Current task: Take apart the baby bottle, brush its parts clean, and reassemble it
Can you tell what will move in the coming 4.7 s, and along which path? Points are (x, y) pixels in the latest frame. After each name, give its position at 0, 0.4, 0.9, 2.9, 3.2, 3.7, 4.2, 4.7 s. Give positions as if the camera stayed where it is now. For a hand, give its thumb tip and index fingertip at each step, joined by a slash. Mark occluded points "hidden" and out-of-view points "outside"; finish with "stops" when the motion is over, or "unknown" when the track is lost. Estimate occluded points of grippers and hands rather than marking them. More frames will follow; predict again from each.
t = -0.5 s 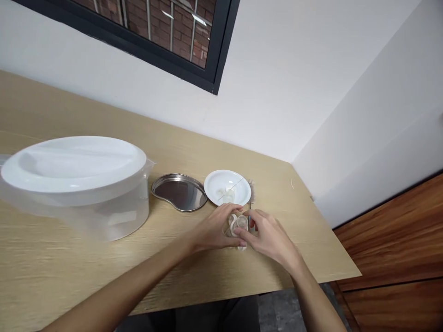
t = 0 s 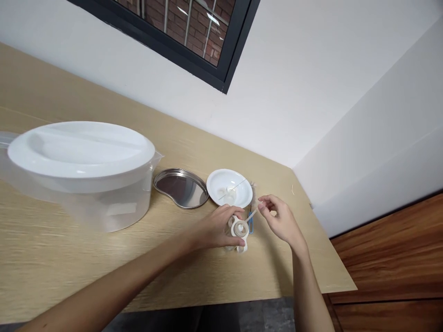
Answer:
translucent pitcher with white lid: (93, 175) (93, 175) (93, 175) (121, 194) (157, 199) (276, 216) (286, 213) (291, 216)
thin clear bottle straw: (251, 216) (258, 206) (246, 191) (236, 194) stops
left hand: (242, 246)/(244, 220) (243, 245)/(243, 221) (241, 248)/(241, 226) (47, 127)/(11, 154) (131, 162)/(86, 158) (277, 204)/(283, 183) (286, 220)/(303, 201) (291, 224)/(308, 207)
right hand: (260, 206)/(258, 204) (267, 197)/(263, 196) (257, 181)/(256, 182) (275, 196)/(269, 193) (279, 197)/(275, 198) stops

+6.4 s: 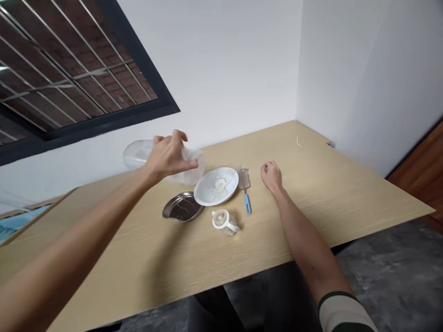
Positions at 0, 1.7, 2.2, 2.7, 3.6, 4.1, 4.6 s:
translucent pitcher with white lid: (163, 160) hidden hidden (95, 229) stops
right hand: (264, 166)/(261, 170) (267, 167)/(265, 173) (267, 167)/(265, 174) (262, 169)/(263, 176) (250, 177)/(251, 179) stops

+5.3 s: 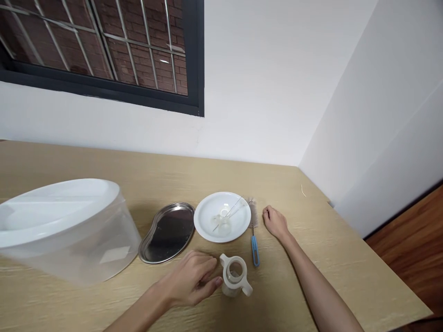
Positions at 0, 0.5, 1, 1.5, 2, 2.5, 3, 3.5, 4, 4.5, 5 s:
bottle brush with blue handle: (253, 231) (253, 231) (253, 231) (257, 220) (252, 194) (242, 200) (241, 204) (228, 216) (236, 210) (236, 216) (234, 227)
clear plastic bottle cap: (221, 225) (221, 225) (221, 225) (220, 213) (197, 216) (194, 218) (190, 215) (190, 216) (191, 214) (187, 208) (200, 222)
left hand: (218, 275)/(205, 283) (210, 271)/(203, 280) (225, 212)/(220, 209) (234, 220)/(228, 207) (210, 224)/(202, 207) (204, 223)/(196, 211) (199, 221)/(189, 208) (201, 223)/(190, 210) (200, 223)/(186, 213) (192, 217)/(186, 202) (204, 233)/(206, 216)
right hand: (266, 211)/(265, 214) (266, 210)/(265, 214) (262, 229)/(273, 241) (255, 230)/(259, 238) (266, 208)/(261, 215) (257, 221)/(251, 218) (252, 226)/(249, 223) (246, 232)/(244, 232) (251, 228)/(250, 230) (252, 228)/(254, 232) (246, 235)/(255, 239)

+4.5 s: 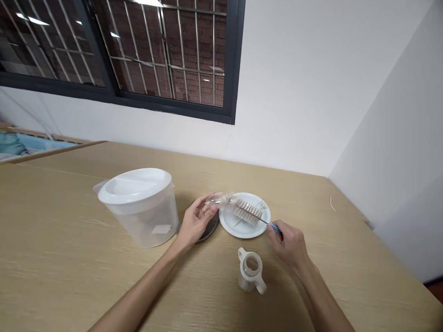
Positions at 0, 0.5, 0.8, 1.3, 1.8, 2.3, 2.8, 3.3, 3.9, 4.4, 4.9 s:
bottle brush with blue handle: (255, 216) (253, 226) (250, 226) (242, 227) (245, 223) (246, 223) (247, 223) (249, 224) stops
clear plastic bottle cap: (214, 201) (224, 215) (219, 216) (213, 214) (217, 214) (217, 214) (219, 213) (219, 213) (220, 214) (220, 217) (223, 214)
left hand: (218, 207)/(214, 195) (227, 222)/(229, 208) (225, 216)/(224, 213) (217, 206)/(218, 212) (221, 208)/(222, 209) (221, 209)/(218, 213) (221, 210)/(220, 210) (224, 214)/(223, 207) (224, 214)/(223, 208) (225, 215)/(224, 214) (225, 217)/(226, 206)
right hand: (270, 228)/(272, 233) (264, 234)/(272, 240) (261, 234)/(269, 240) (257, 237)/(262, 245) (261, 233)/(262, 236) (260, 232)/(262, 233) (262, 232)/(265, 236) (265, 232)/(269, 238) (266, 231)/(270, 236) (266, 232)/(271, 241) (268, 230)/(270, 240)

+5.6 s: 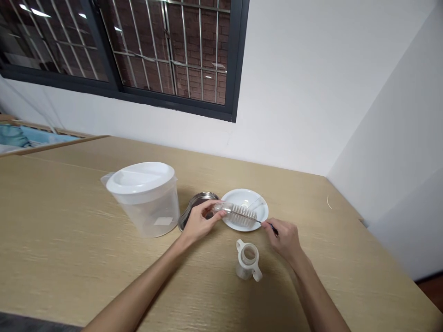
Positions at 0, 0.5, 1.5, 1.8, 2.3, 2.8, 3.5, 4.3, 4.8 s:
bottle brush with blue handle: (251, 218) (265, 201) (271, 199) (272, 200) (273, 198) (272, 199) (263, 205) (259, 209) (260, 205)
clear plastic bottle cap: (222, 209) (204, 190) (210, 202) stops
clear silicone bottle nipple: (245, 205) (245, 205) (245, 205) (245, 205) (245, 205) (245, 205) (234, 199) (212, 190) (227, 199)
left hand: (226, 211)/(225, 205) (205, 190)/(199, 189) (223, 202)/(223, 201) (238, 213)/(239, 206) (241, 213)/(236, 210) (241, 209)/(237, 208) (241, 205)/(233, 194) (218, 192)/(208, 183) (234, 203)/(227, 192)
right hand: (265, 224)/(265, 228) (276, 217)/(277, 218) (281, 213)/(283, 214) (283, 212)/(284, 214) (284, 212)/(285, 214) (283, 212)/(284, 214) (276, 215)/(277, 218) (271, 218)/(273, 223) (274, 218)/(275, 223)

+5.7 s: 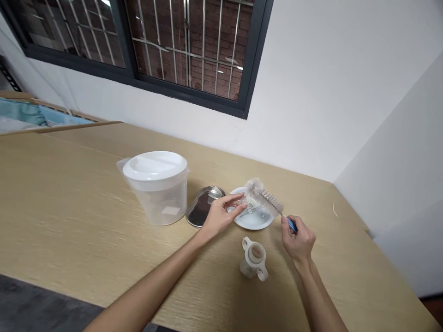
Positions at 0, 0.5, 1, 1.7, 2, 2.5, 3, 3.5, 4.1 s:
bottle brush with blue handle: (273, 205) (269, 207) (269, 209) (267, 213) (267, 211) (270, 207) (271, 207) (265, 211) (263, 211)
left hand: (246, 205)/(244, 195) (246, 209)/(241, 200) (248, 211)/(240, 205) (250, 211)/(246, 210) (245, 205)/(240, 196) (246, 206)/(235, 186) (243, 201)/(238, 195) (247, 213)/(244, 208) (248, 210)/(247, 205)

